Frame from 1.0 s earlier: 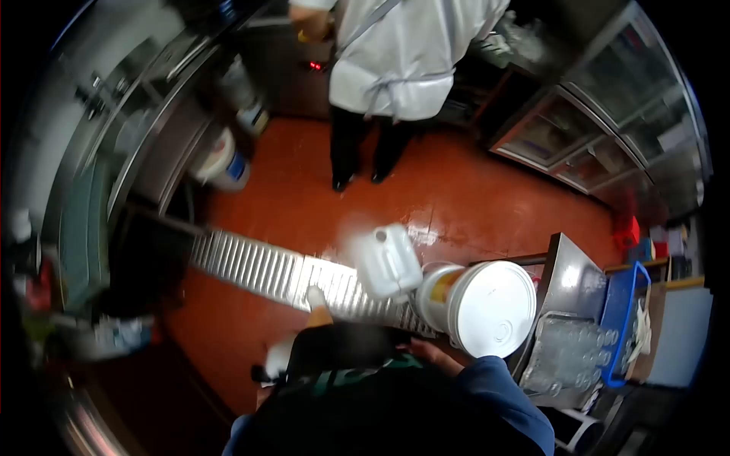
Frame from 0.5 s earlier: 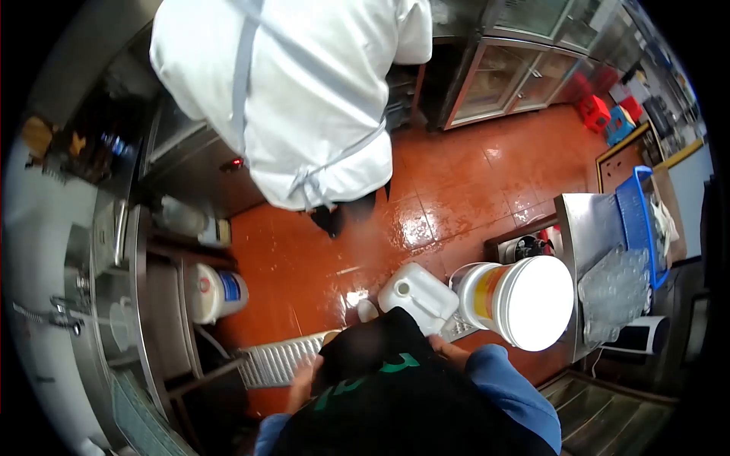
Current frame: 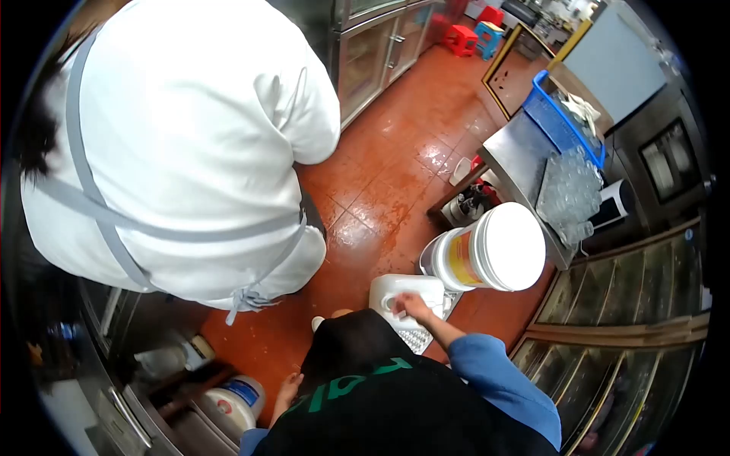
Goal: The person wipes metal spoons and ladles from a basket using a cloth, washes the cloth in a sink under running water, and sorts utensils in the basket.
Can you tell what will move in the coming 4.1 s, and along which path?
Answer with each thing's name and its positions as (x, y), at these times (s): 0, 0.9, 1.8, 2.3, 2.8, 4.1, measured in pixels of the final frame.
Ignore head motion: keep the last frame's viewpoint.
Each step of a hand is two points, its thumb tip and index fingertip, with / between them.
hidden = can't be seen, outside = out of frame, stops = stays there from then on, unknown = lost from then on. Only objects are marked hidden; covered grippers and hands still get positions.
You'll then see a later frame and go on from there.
left hand: (303, 374)/(298, 372) (321, 267)/(319, 274) (336, 222)/(329, 229) (297, 247)/(296, 252) (196, 200)/(202, 201) (141, 126)/(141, 133)
right hand: (394, 297)/(392, 301) (440, 152)/(438, 151) (429, 188)/(430, 189) (375, 178)/(374, 184) (173, 110)/(179, 120) (162, 127)/(168, 119)

